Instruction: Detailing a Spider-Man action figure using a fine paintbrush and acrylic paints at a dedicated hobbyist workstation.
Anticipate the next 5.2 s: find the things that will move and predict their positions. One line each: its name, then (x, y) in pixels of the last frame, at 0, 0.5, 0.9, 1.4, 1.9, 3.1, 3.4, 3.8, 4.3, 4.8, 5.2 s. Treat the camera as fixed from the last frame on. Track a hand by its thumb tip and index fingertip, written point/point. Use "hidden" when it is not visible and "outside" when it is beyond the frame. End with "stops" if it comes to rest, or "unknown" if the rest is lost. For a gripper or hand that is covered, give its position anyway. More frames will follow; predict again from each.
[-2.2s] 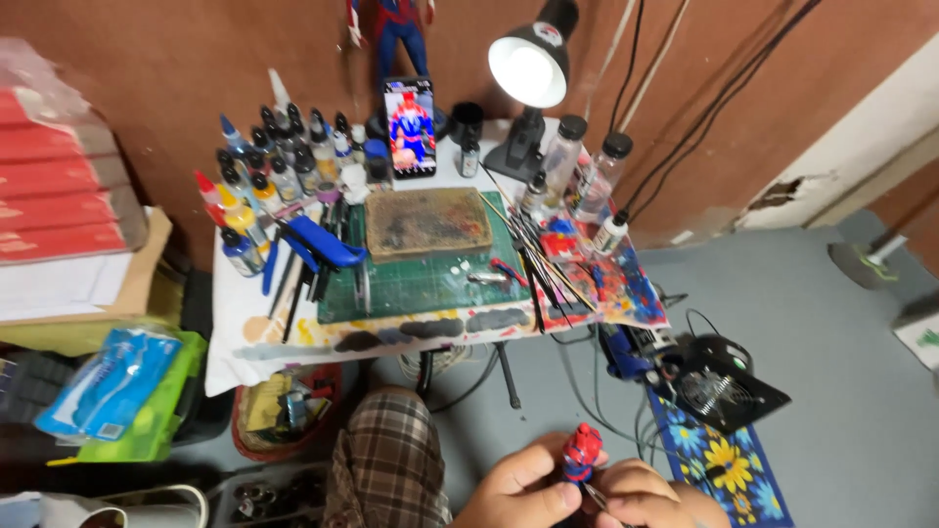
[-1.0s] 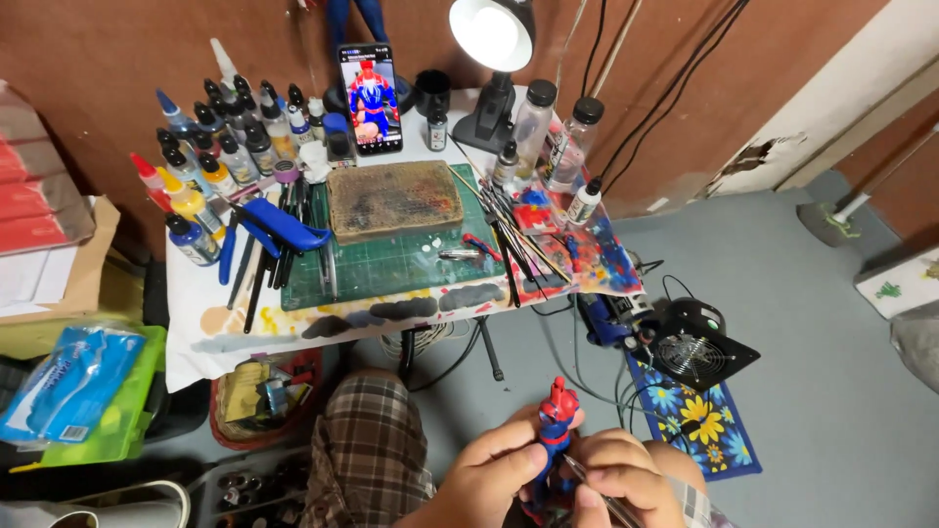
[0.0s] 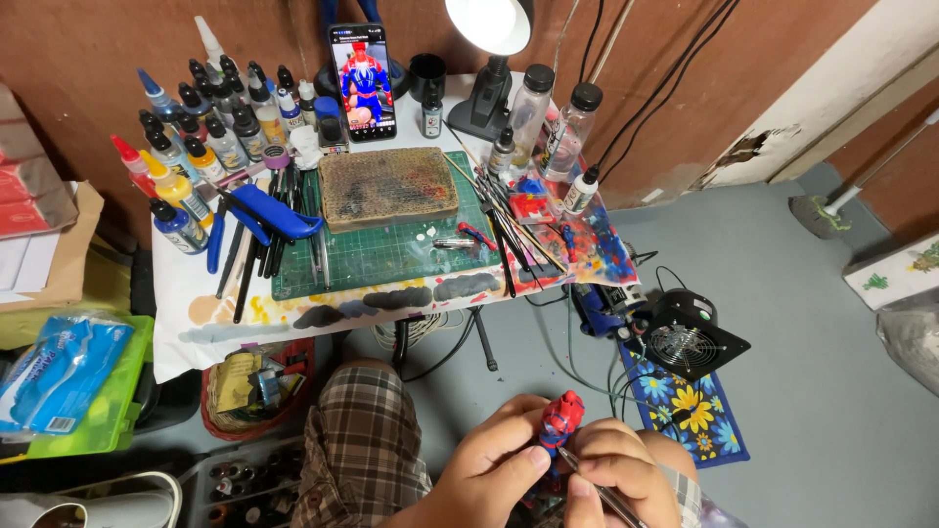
small red and blue Spider-Man figure: (553, 436) (553, 436) (553, 437) (553, 435) (553, 436) (552, 435) (552, 432) (541, 423) (539, 420) (545, 425) (545, 427)
left hand: (538, 450)/(573, 419) (539, 450)/(572, 419) (541, 449)/(574, 418) (540, 449)/(576, 420) (541, 449)/(578, 422) (540, 449)/(577, 419) (539, 447)/(576, 422) (533, 424)/(570, 402) (531, 420)/(569, 399) (538, 436)/(570, 422) (537, 437)/(569, 421)
right hand: (578, 471)/(587, 471) (577, 471)/(585, 472) (578, 473)/(584, 474) (578, 469)/(585, 470) (577, 471)/(585, 472) (577, 469)/(582, 470) (576, 466)/(581, 467) (583, 461)/(587, 460) (582, 456)/(586, 443) (573, 460)/(578, 458) (569, 457)/(576, 457)

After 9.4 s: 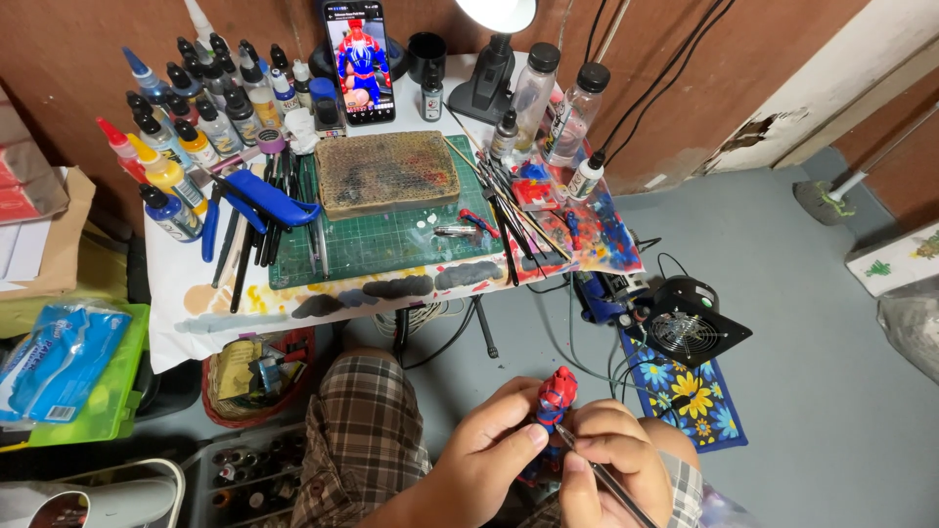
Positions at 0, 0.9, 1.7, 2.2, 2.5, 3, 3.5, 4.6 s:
right hand: (574, 451)/(581, 452) (575, 452)/(582, 453) (574, 444)/(581, 432) (585, 457)/(583, 454) stops

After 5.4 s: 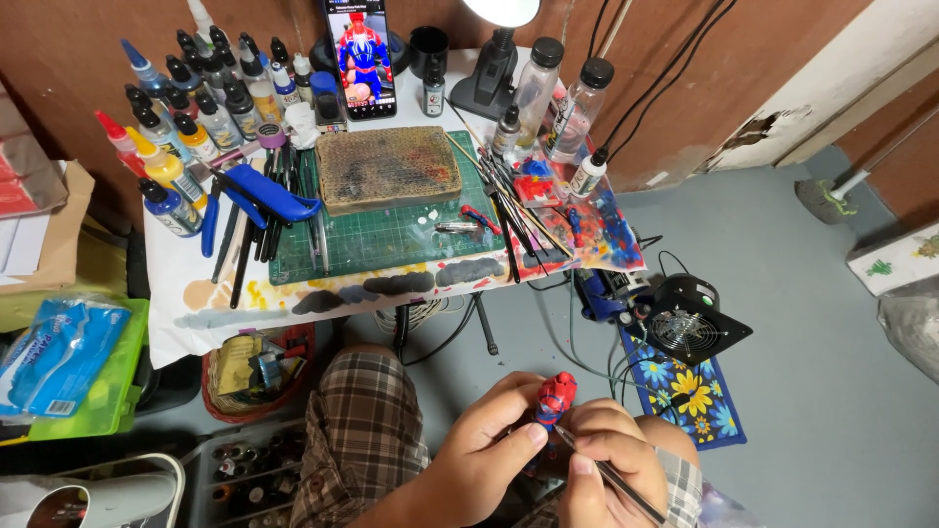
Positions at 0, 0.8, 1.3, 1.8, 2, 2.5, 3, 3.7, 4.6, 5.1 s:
fine detailing brush with dark and silver handle: (610, 474) (611, 481) (600, 476) (599, 476) (600, 476) (597, 474) (599, 474) (599, 473) (598, 472) (647, 469)
left hand: (538, 428)/(569, 398) (529, 416)/(566, 397) (538, 425)/(572, 404) (536, 425)/(569, 403) (536, 425)/(570, 402) (534, 426)/(569, 403) (536, 425)/(568, 403) (534, 426)/(571, 402) (534, 424)/(567, 400) (524, 409)/(558, 385)
right hand: (581, 455)/(579, 449) (588, 466)/(589, 457) (576, 462)/(580, 456) (574, 454)/(576, 452) (574, 454)/(576, 449) (571, 455)/(573, 450) (571, 453)/(575, 447) (570, 453)/(574, 448) (569, 450)/(572, 446) (634, 503)/(631, 469)

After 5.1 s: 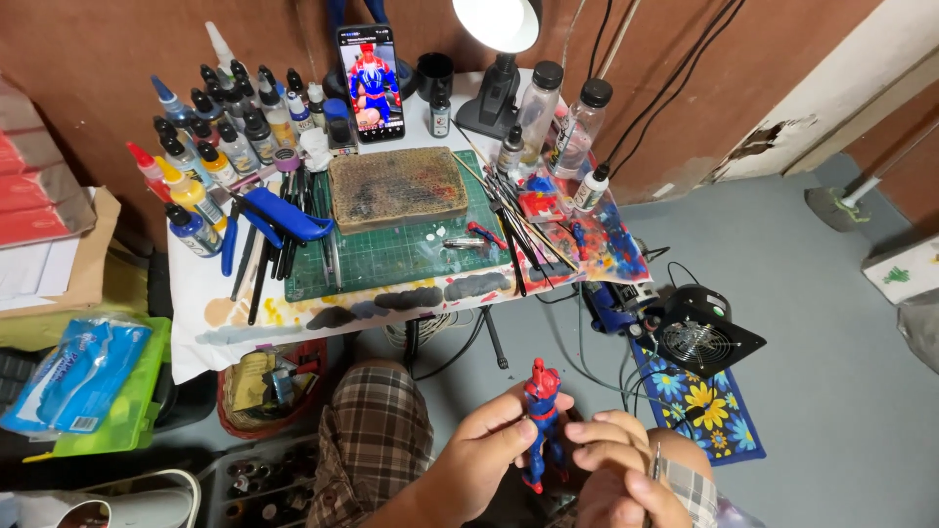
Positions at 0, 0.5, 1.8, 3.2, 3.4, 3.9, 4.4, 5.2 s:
small red and blue Spider-Man figure: (541, 418) (551, 425) (552, 432) (541, 439) (542, 443) (539, 437) (533, 413) (518, 395)
fine detailing brush with dark and silver handle: (653, 480) (638, 496) (620, 468) (660, 479) (667, 469) (684, 503) (672, 493) (599, 437)
left hand: (532, 422)/(565, 398) (542, 431)/(573, 407) (548, 439)/(577, 410) (531, 441)/(567, 428) (533, 448)/(567, 428) (531, 440)/(566, 429) (524, 418)/(560, 407) (510, 399)/(535, 391)
right hand: (641, 513)/(637, 479) (616, 517)/(606, 497) (569, 444)/(599, 386) (610, 439)/(651, 423) (649, 441)/(642, 434) (675, 449)/(650, 420) (655, 432)/(637, 416) (573, 408)/(564, 405)

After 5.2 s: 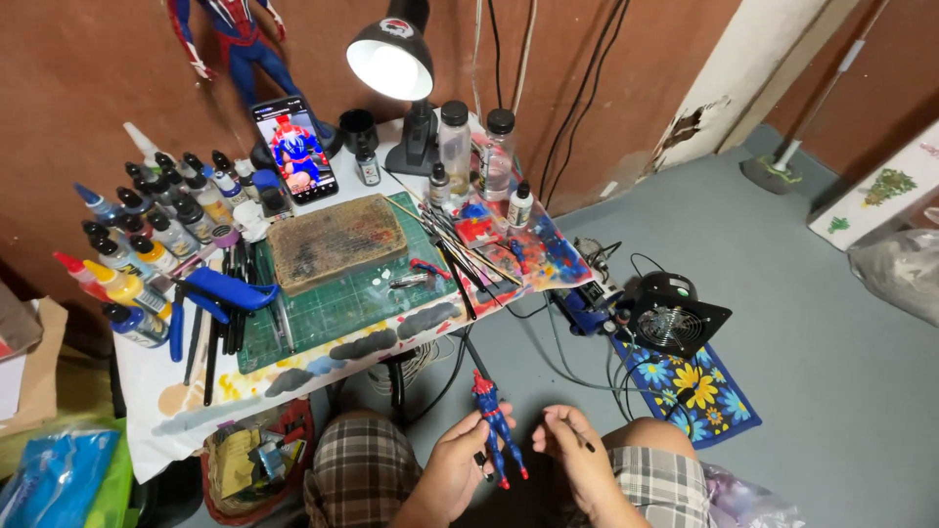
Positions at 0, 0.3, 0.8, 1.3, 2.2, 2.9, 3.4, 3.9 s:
small red and blue Spider-Man figure: (491, 415) (490, 417) (499, 422) (497, 419) (493, 415) (480, 407) (471, 401) (450, 419)
fine detailing brush with dark and silver handle: (580, 439) (563, 442) (531, 482) (532, 481) hidden hidden (582, 433) (623, 471)
left hand: (484, 421)/(508, 407) (481, 421)/(506, 411) (489, 425)/(510, 416) (491, 428)/(501, 428) (493, 426)/(503, 415) unknown
right hand: (550, 416)/(542, 415) (535, 423)/(527, 422) (495, 460)/(492, 453) (498, 455)/(494, 444) unknown

